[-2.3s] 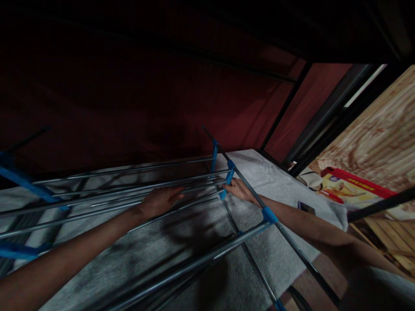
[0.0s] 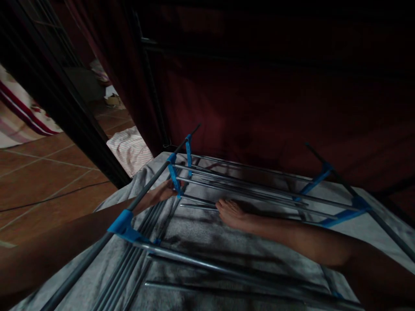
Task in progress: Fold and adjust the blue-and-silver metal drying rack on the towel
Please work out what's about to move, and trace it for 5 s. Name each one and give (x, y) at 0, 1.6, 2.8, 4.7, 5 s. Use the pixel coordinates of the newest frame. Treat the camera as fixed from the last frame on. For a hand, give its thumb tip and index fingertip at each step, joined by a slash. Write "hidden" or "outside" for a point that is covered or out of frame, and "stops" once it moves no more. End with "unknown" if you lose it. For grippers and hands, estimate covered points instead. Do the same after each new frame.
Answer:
right hand: (224, 213)/(217, 211) (214, 198)/(216, 205) (223, 210)/(212, 201) (312, 232)/(312, 231) (310, 230)/(311, 229)

